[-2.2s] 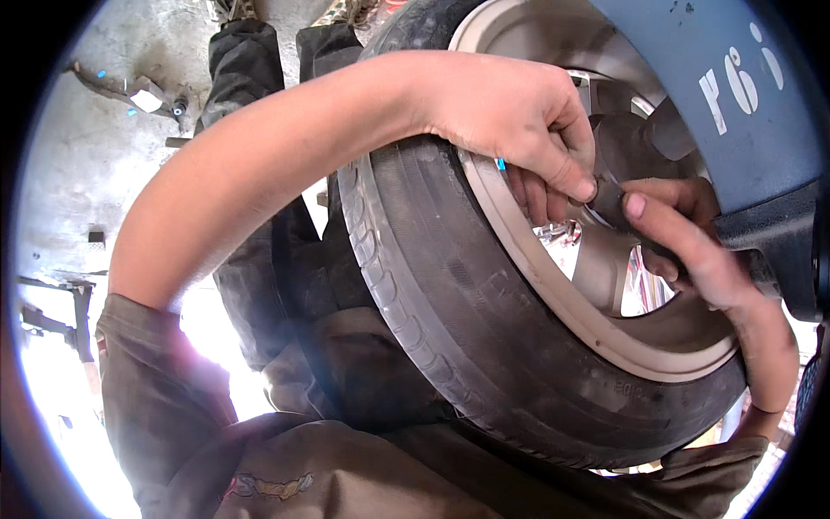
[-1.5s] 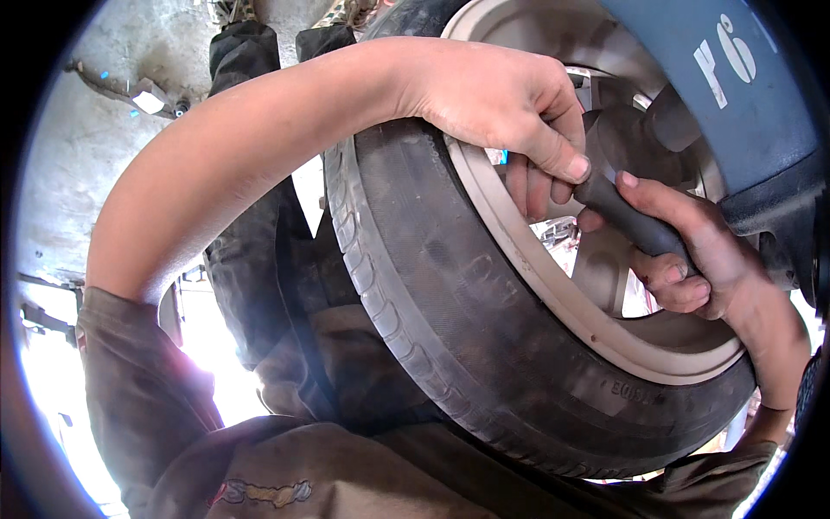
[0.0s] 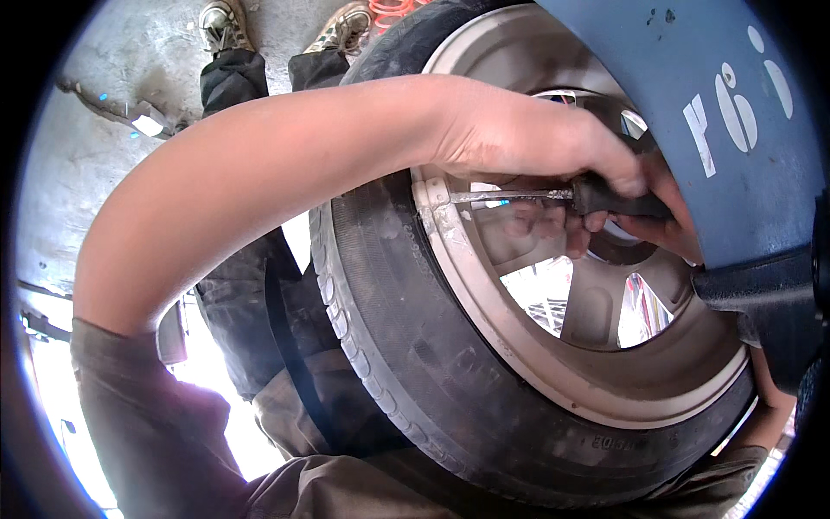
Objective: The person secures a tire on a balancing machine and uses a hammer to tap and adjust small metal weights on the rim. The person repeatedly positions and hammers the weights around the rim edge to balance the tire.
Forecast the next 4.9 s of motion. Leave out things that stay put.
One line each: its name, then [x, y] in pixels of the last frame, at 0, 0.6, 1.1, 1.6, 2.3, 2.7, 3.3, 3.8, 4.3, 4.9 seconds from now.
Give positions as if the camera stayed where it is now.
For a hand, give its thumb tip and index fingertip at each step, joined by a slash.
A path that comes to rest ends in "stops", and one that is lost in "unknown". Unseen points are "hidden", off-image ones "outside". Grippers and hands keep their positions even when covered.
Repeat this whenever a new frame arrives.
black-handled screwdriver: [581, 195] [587, 209] [594, 207] [588, 195] [598, 194] [596, 267] [546, 279] [550, 274] [549, 251] [535, 255]
left hand: [642, 186]/[603, 232] [650, 195]/[592, 238] [661, 176]/[581, 234] [664, 170]/[566, 220] [682, 174]/[573, 221] [661, 293]/[566, 303] [339, 64]/[355, 76] [362, 65]/[406, 66] [363, 57]/[409, 50] [368, 63]/[407, 54]
right hand: [626, 202]/[625, 161] [610, 208]/[608, 165] [616, 203]/[611, 157] [617, 206]/[610, 157] [628, 257]/[623, 200] [647, 328]/[634, 245] [581, 358]/[580, 261] [563, 325]/[573, 248] [587, 308]/[565, 228] [550, 298]/[558, 254]

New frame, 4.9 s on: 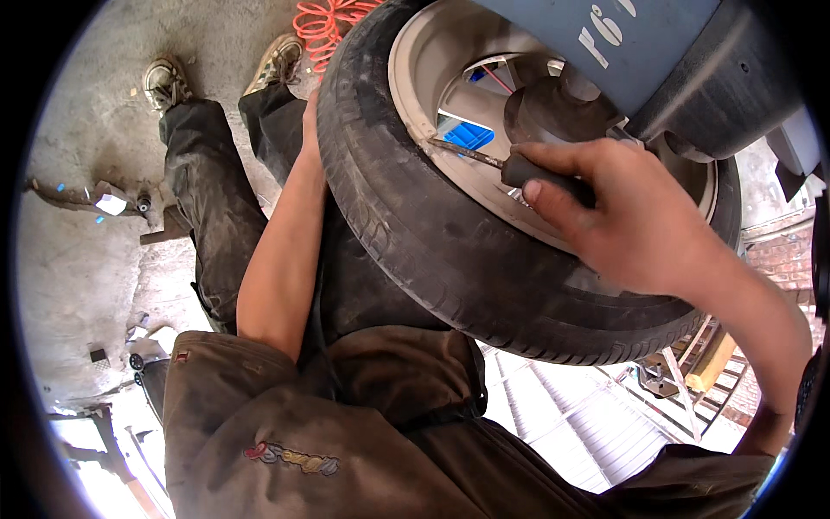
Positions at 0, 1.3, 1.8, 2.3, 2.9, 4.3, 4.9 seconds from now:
black-handled screwdriver: [516, 170] [622, 317] [668, 263] [712, 284] [671, 213] [705, 261] [708, 215]
car wheel with tire: [545, 143] [618, 187] [547, 172] [552, 178] [545, 185] [567, 154] [570, 154]
left hand: [321, 83]/[354, 68] [613, 352]/[660, 300] [696, 442]/[664, 272] [728, 336]/[698, 299] [679, 253]/[676, 226] [712, 274]/[715, 251] [699, 248]/[695, 208]
right hand: [538, 190]/[530, 168] [651, 371]/[688, 301] [671, 328]/[690, 282] [677, 315]/[691, 272] [679, 302]/[693, 262] [714, 254]/[723, 212] [707, 242]/[711, 182]

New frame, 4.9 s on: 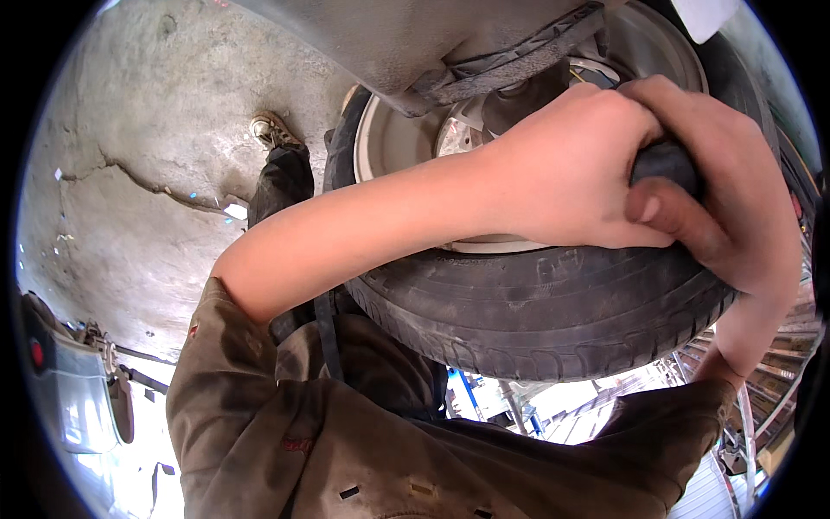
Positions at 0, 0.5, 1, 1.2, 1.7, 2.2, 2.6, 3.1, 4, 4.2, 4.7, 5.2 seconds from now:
black-handled screwdriver: [648, 169] [534, 220] [510, 246] [502, 249] [455, 253] [453, 267] [493, 248] [526, 212] [537, 190] [532, 178] [527, 176] [519, 176]
car wheel with tire: [538, 143] [538, 143] [544, 162] [552, 164] [549, 154] [545, 146] [547, 148] [545, 163] [493, 160] [489, 159] [482, 164] [474, 157]
left hand: [646, 233]/[637, 166] [403, 204]/[413, 166] [332, 158]/[353, 140] [330, 158]/[354, 140] [329, 160]/[357, 146] [329, 159]/[356, 145] [328, 162]/[353, 147] [317, 147]/[339, 132] [392, 242]/[409, 223] [392, 238]/[410, 220] [395, 240]/[419, 224] [395, 243]/[416, 223]
right hand: [637, 218]/[625, 109] [589, 244]/[593, 186] [547, 277]/[573, 246] [537, 291]/[566, 257] [460, 268]/[540, 315] [448, 272]/[529, 340] [517, 286]/[568, 270] [561, 229]/[553, 185] [572, 196]/[565, 167] [557, 185]/[559, 160] [560, 174]/[553, 151] [550, 179]/[536, 150]

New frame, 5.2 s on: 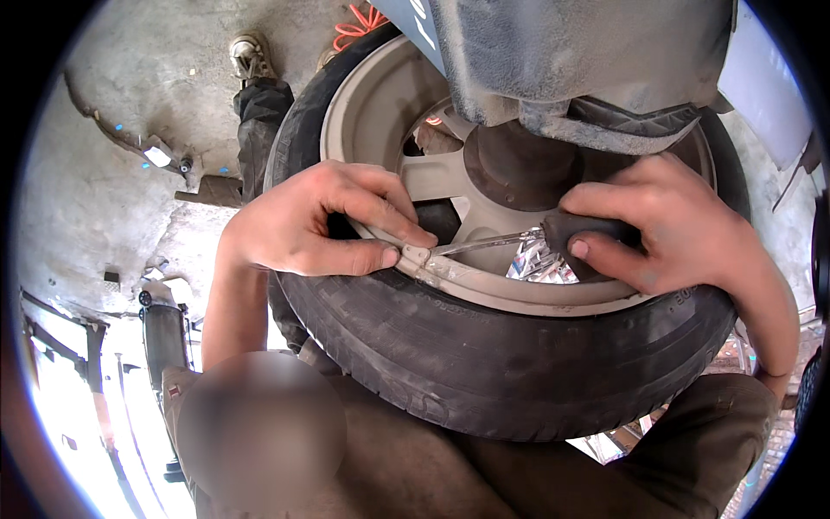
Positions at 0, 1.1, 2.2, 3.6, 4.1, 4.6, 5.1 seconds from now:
black-handled screwdriver: [554, 231] [543, 225] [535, 238] [559, 248] [581, 247] [576, 248] [567, 229]
left hand: [386, 263]/[422, 247] [532, 241]/[495, 243] [527, 246]/[479, 269] [518, 270]/[520, 270] [605, 263]/[555, 256] [631, 219]/[543, 280] [610, 197]/[545, 275]
right hand: [587, 247]/[580, 213] [547, 251]/[566, 231] [529, 248]/[560, 267] [633, 270]/[595, 216] [607, 282]/[586, 230] [583, 269]/[577, 255] [565, 250]/[558, 249]

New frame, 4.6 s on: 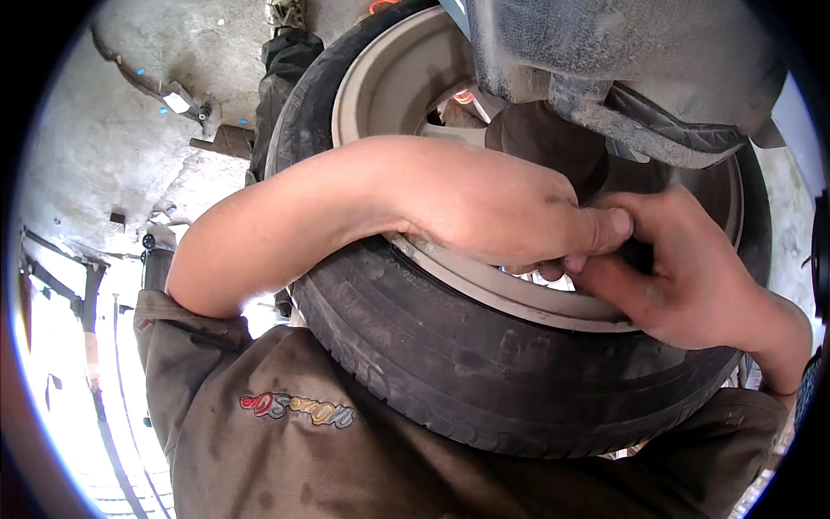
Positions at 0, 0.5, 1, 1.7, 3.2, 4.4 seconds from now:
black-handled screwdriver: [581, 249] [575, 227] [580, 229] [552, 230] [583, 248] [520, 312]
left hand: [646, 229]/[541, 276] [626, 201]/[544, 272] [620, 208]/[530, 266] [552, 227]/[506, 238] [566, 243]/[542, 253] [524, 317]/[587, 284]
right hand: [585, 273]/[582, 257] [569, 249]/[562, 247] [566, 254]/[555, 241] [534, 270]/[539, 239] [589, 291]/[589, 242] [576, 378]/[561, 300]

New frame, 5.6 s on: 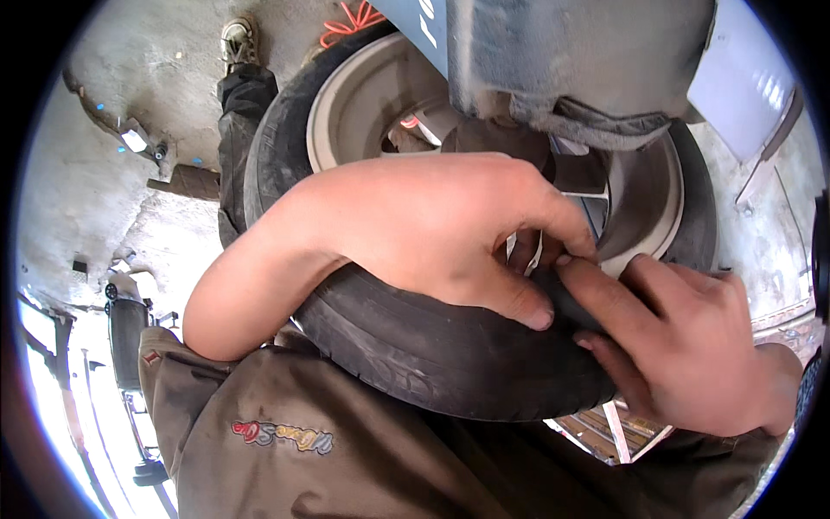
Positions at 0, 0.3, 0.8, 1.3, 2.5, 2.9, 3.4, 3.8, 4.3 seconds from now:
black-handled screwdriver: [549, 284] [538, 274] [531, 280] [545, 259] [518, 212] [516, 212] [513, 217] [509, 214] [525, 227]
left hand: [540, 319]/[568, 273] [516, 312]/[556, 268] [507, 291]/[517, 259] [519, 276]/[502, 258] [523, 240]/[509, 197] [521, 233]/[477, 224] [534, 229]/[494, 234] [536, 256]/[511, 232] [521, 240]/[482, 236]
right hand: [608, 340]/[585, 270] [598, 333]/[565, 258] [564, 327]/[535, 256] [542, 290]/[520, 243] [564, 238]/[523, 190] [539, 241]/[502, 202] [539, 237]/[503, 200] [570, 253]/[517, 198] [534, 250]/[501, 206]

